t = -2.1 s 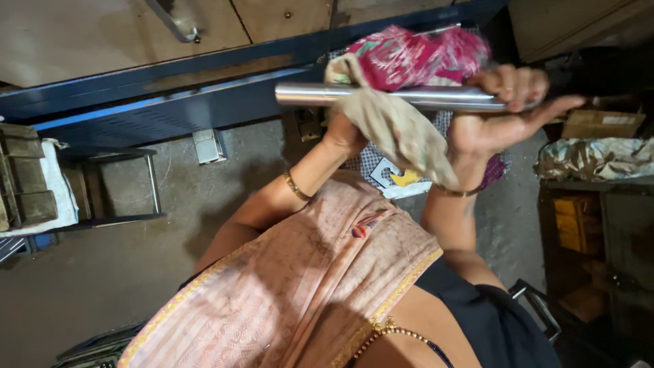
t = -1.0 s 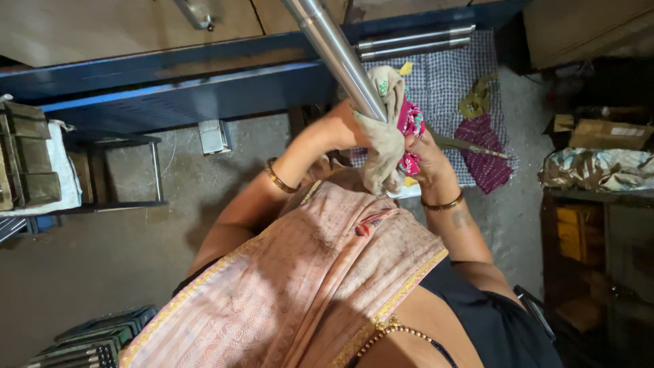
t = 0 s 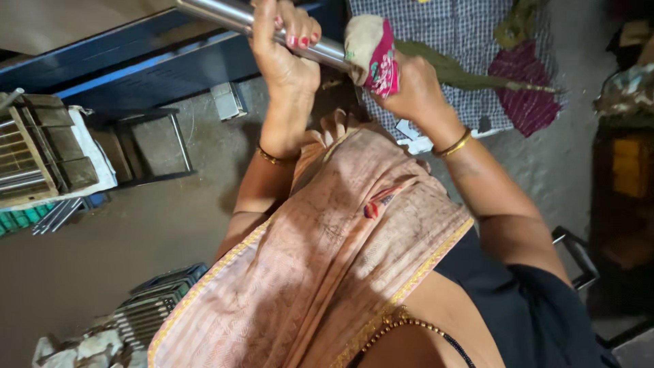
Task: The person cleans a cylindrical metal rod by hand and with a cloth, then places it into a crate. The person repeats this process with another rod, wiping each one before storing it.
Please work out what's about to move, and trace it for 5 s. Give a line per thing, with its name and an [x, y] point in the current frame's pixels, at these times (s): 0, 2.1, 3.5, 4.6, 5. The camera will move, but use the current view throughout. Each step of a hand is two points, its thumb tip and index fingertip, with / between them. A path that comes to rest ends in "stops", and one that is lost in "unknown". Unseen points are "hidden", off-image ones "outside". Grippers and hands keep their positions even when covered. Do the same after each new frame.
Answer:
shiny hollow steel rod: [286, 36] [289, 61] [226, 90] [121, 185] [120, 214]
pink and beige rag: [372, 56] hidden [487, 13] stops
long green cloth swab: [450, 72] [450, 72] [494, 48] [394, 146] [342, 164]
left hand: outside/[275, 25] [254, 16]/[262, 44] [175, 58]/[194, 80] [24, 205]/[65, 212] [29, 222]/[71, 231]

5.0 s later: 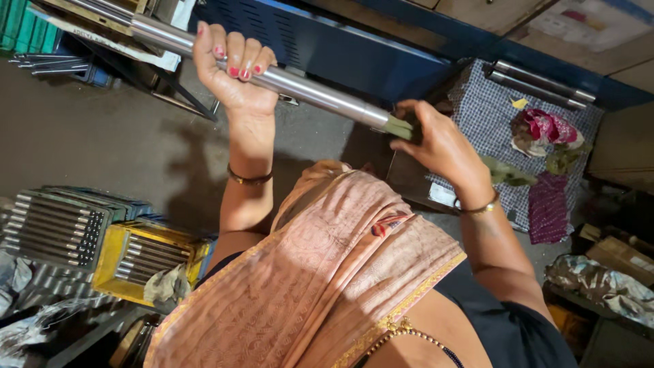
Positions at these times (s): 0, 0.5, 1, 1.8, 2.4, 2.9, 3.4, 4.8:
shiny hollow steel rod: [261, 74] [230, 77] [254, 81] [350, 82] [380, 144] [372, 138] [365, 66] [319, 132]
long green cloth swab: [450, 148] [434, 157] [419, 143] [356, 1] [444, 118] [508, 156] [482, 132] [482, 132]
left hand: [198, 23]/[218, 55] [132, 27]/[153, 52] [178, 32]/[196, 59] [377, 59]/[362, 74] [389, 148]/[389, 143] [403, 146]/[402, 143] [377, 70]/[369, 62] [350, 141]/[341, 114]
right hand: [391, 149]/[402, 108] [526, 210]/[516, 176] [555, 151]/[514, 147] [414, 86]/[392, 70] [453, 105]/[445, 107] [564, 149]/[560, 150] [546, 161]/[536, 164] [321, 156]/[307, 126]

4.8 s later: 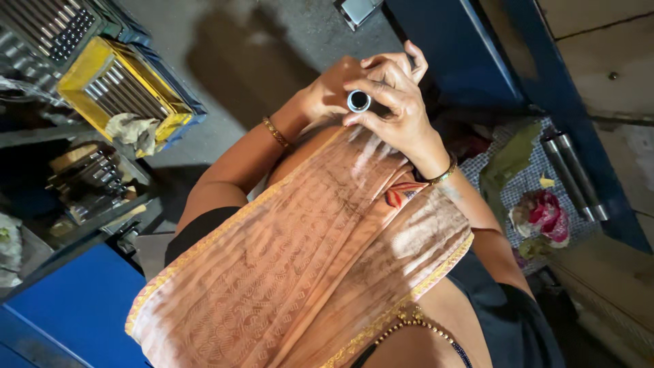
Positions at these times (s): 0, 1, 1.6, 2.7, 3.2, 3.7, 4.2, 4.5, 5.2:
shiny hollow steel rod: [357, 99] [325, 54] [325, 59] outside [315, 17] [308, 18] outside [325, 25] [315, 50]
left hand: [379, 126]/[390, 92] [358, 91]/[355, 66] [360, 92]/[355, 69] [362, 16]/[340, 26] [353, 20]/[331, 25] [352, 26]/[331, 33] outside outside/[328, 5] [341, 23]/[352, 39]
right hand: [343, 127]/[349, 88] [316, 98]/[324, 58] [317, 110]/[325, 68] [335, 108]/[348, 74] [394, 75]/[403, 76] [377, 76]/[399, 60] [362, 69]/[384, 29] [318, 64]/[333, 30] [302, 78]/[309, 42]

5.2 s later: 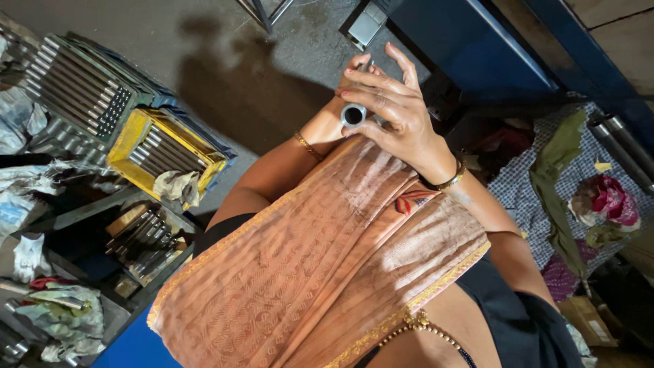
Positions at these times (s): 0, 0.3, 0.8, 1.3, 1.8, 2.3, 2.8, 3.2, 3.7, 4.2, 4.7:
shiny hollow steel rod: [356, 105] [370, 87] [352, 46] [348, 7] outside outside outside outside outside hidden hidden
left hand: [360, 59]/[374, 73] [336, 42]/[339, 56] [341, 1]/[339, 14] outside outside [164, 2]/[173, 17] outside outside outside outside [302, 5]/[298, 10]
right hand: [344, 132]/[347, 98] [384, 129]/[394, 90] [396, 111]/[401, 81] [406, 59]/[401, 35] outside outside outside outside outside outside [524, 38]/[518, 33]

